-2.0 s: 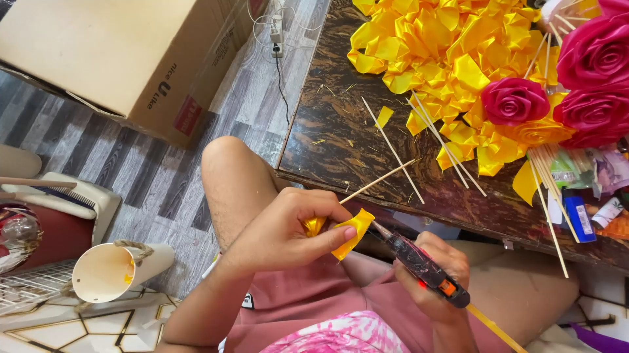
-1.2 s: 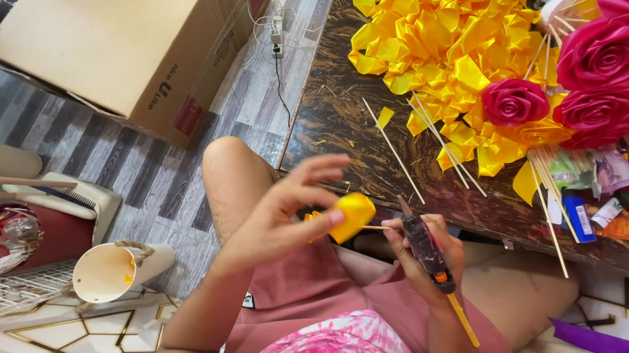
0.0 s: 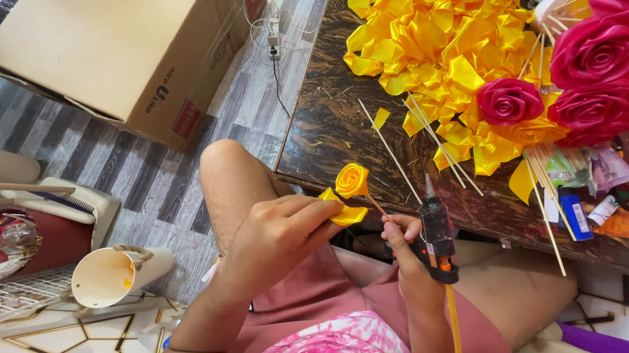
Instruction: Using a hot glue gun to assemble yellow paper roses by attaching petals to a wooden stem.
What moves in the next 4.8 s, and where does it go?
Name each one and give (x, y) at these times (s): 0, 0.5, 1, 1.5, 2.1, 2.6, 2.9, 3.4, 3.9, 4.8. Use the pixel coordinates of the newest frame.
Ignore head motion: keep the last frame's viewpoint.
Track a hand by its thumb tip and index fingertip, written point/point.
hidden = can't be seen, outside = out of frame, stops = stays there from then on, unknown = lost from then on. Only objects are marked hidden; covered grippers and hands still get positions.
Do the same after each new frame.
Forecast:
black hot glue gun: (436, 233) (429, 240) (427, 249) (429, 261) (438, 283) (446, 320) (447, 318) (448, 298) (451, 287) (449, 286)
yellow rose on a wooden stem: (352, 180) (345, 179) (346, 176) (346, 188) (345, 215) (342, 260) (343, 261) (353, 252) (361, 249) (361, 250)
yellow satin petal: (344, 210) (341, 201) (340, 188) (336, 200) (335, 198) (344, 226) (353, 229) (364, 228) (371, 228) (364, 227)
left hand: (341, 223)/(340, 210) (347, 212)/(334, 201) (357, 198)/(341, 185) (360, 207)/(341, 188) (363, 235)/(341, 201) (356, 272)/(338, 233) (354, 277)/(344, 233) (362, 267)/(352, 229) (374, 283)/(356, 225) (370, 280)/(356, 204)
right hand: (392, 226)/(406, 243) (386, 225)/(398, 247) (387, 228)/(401, 247) (389, 230)/(402, 251) (398, 241)/(413, 266) (408, 263)/(410, 271) (408, 264)/(409, 268) (403, 255)/(418, 278) stops

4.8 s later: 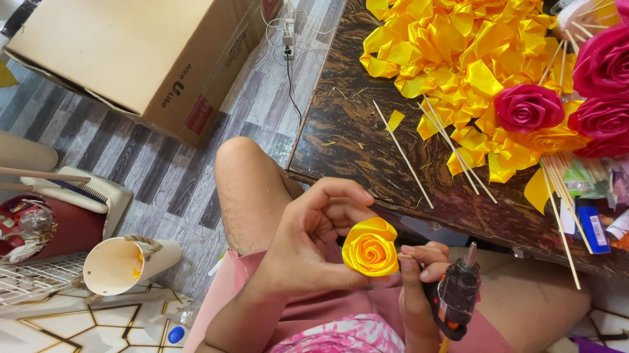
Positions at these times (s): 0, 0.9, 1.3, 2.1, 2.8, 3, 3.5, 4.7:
black hot glue gun: (458, 292) (458, 291) (457, 291) (463, 292) (448, 285) (446, 283) (473, 304) (415, 256)
yellow rose on a wooden stem: (371, 251) (372, 247) (371, 256) (388, 251) (366, 186) (361, 183) (326, 160) (377, 182)
left hand: (381, 281)/(368, 205) (384, 284)/(385, 235) (384, 284)/(384, 245) (384, 291)/(402, 219) (378, 209)/(387, 201) (372, 207)/(382, 195) (330, 187)/(344, 180) (368, 208)/(370, 204)
right hand: (409, 256)/(429, 278) (410, 258)/(431, 278) (406, 261)/(428, 278) (408, 263)/(432, 278) (407, 251)/(421, 274) (404, 252)/(418, 274) (433, 288)/(422, 291) (402, 237)/(409, 263)

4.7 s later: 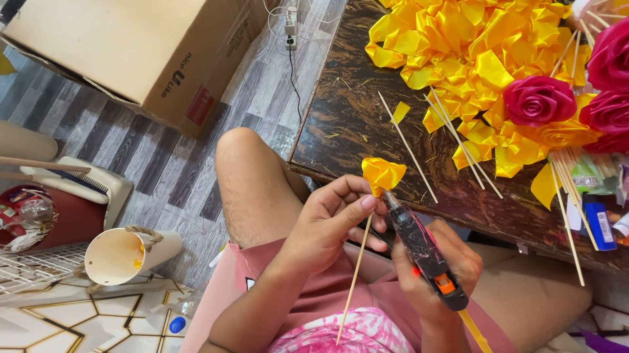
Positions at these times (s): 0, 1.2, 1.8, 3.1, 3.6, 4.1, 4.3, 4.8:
black hot glue gun: (421, 250) (471, 250) (480, 232) (494, 258) (478, 257) (447, 254) (449, 257) (440, 251)
yellow rose on a wooden stem: (382, 175) (373, 177) (405, 208) (407, 235) (394, 247) (402, 248) (401, 248) (386, 247)
left hand: (373, 201)/(375, 197) (362, 206)/(365, 196) (389, 235)/(393, 221) (390, 237)/(387, 224) (380, 246)/(387, 228) (398, 254)/(407, 236) (401, 250)/(407, 221) (393, 250)/(393, 236)
right hand: (407, 231)/(414, 258) (421, 234)/(433, 251) (408, 226)/(443, 234) (428, 249)/(452, 255) (418, 252)/(440, 254) (403, 263)/(405, 246) (399, 260)/(404, 250) (389, 254)/(402, 253)

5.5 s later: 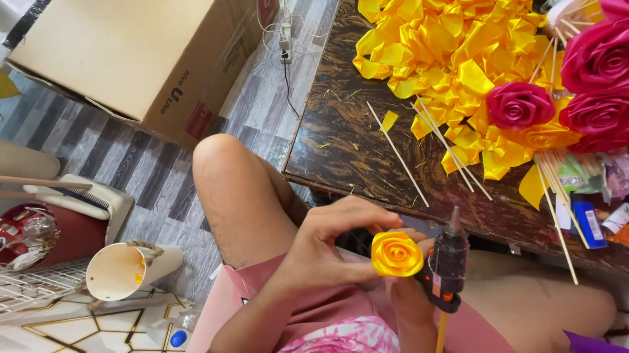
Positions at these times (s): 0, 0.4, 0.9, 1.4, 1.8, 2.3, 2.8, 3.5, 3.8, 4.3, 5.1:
yellow rose on a wooden stem: (397, 254) (386, 239) (389, 236) (388, 230) (390, 232) (402, 233) (398, 236) (400, 237) (399, 237) (399, 236) (352, 206)
left hand: (392, 268)/(393, 225) (360, 232)/(362, 244) (364, 235)/(369, 241) (365, 239)/(365, 245) (365, 236)/(366, 242) (360, 231)/(359, 210) (392, 284)/(388, 205) (367, 253)/(376, 249) (363, 249)/(376, 243) (363, 228)/(363, 228) (345, 213)/(356, 200)
right hand: (399, 242)/(405, 241) (398, 251)/(418, 253) (393, 247)/(415, 251) (394, 245)/(414, 251) (393, 244)/(414, 251) (399, 247)/(420, 253) (396, 250)/(418, 253) (398, 250)/(419, 251) (396, 251)/(412, 250) (394, 245)/(414, 250) (403, 241)/(426, 251)

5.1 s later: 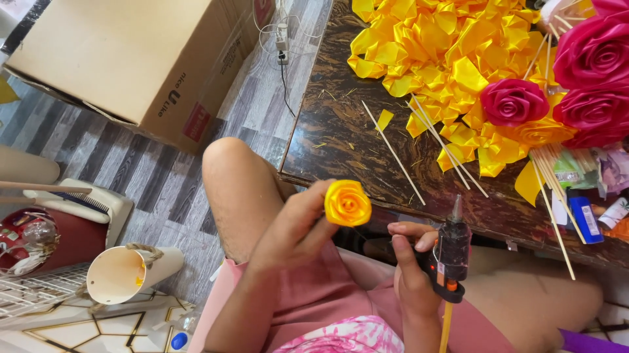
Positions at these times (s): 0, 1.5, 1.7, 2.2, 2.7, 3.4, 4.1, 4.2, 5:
black hot glue gun: (452, 252) (494, 238) (498, 234) (478, 239) (429, 277) (403, 277) (405, 274) (401, 278) (416, 267)
yellow rose on a wooden stem: (347, 203) (384, 208) (352, 192) (330, 226) (305, 195) (314, 198) stops
yellow satin petal: hidden (417, 223) (406, 225) (397, 230) (368, 202) stops
left hand: (341, 210)/(351, 197) (406, 231)/(382, 228) (402, 248)/(395, 223) (389, 235)/(384, 228) (360, 196)/(360, 201) (362, 202)/(357, 203) stops
right hand: (400, 237)/(423, 247) (424, 228)/(457, 238) (427, 231)/(459, 238) (412, 238)/(440, 241) (394, 263)/(415, 276) (384, 266)/(396, 282) (385, 262)/(397, 278) (384, 265)/(398, 282) (397, 250)/(407, 272)

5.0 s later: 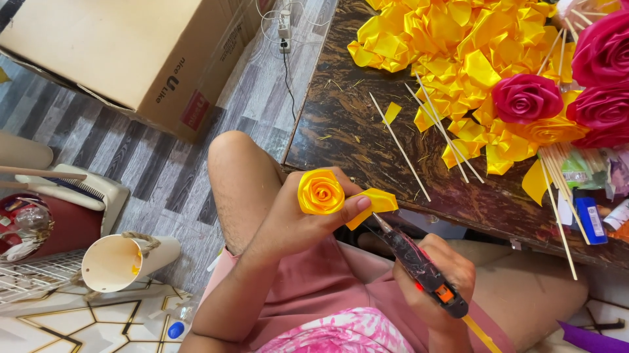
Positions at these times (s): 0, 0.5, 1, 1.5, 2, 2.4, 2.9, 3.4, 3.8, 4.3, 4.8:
black hot glue gun: (421, 267) (430, 261) (433, 260) (438, 253) (405, 224) (406, 231) (397, 232) (435, 228) (445, 230) (429, 223) (429, 219)
yellow rose on a wooden stem: (320, 192) (321, 194) (322, 197) (297, 190) (326, 187) (330, 198) (315, 200) (380, 179) (392, 169) (365, 160) (367, 158)
yellow satin petal: (374, 205) (371, 207) (368, 210) (364, 217) (391, 232) (383, 221) (344, 181) (329, 170) (345, 187) (337, 199) (328, 191)
left hand: (368, 202)/(362, 201) (367, 204)/(362, 204) (368, 208)/(359, 212) (357, 208)/(354, 215) (379, 221)/(378, 223) (376, 211)/(367, 213) (328, 180)/(327, 179) (320, 170)/(321, 157) (329, 199)/(342, 179) (335, 194)/(330, 194) (319, 197)/(316, 194)
right hand: (401, 249)/(411, 272) (409, 246)/(422, 272) (412, 243)/(421, 270) (410, 240)/(423, 254) (400, 226)/(367, 217) (363, 237)/(373, 219) (357, 236)/(378, 248) (386, 230)/(408, 241) (394, 224)/(415, 240) (385, 215)/(403, 234) (382, 217)/(401, 231)

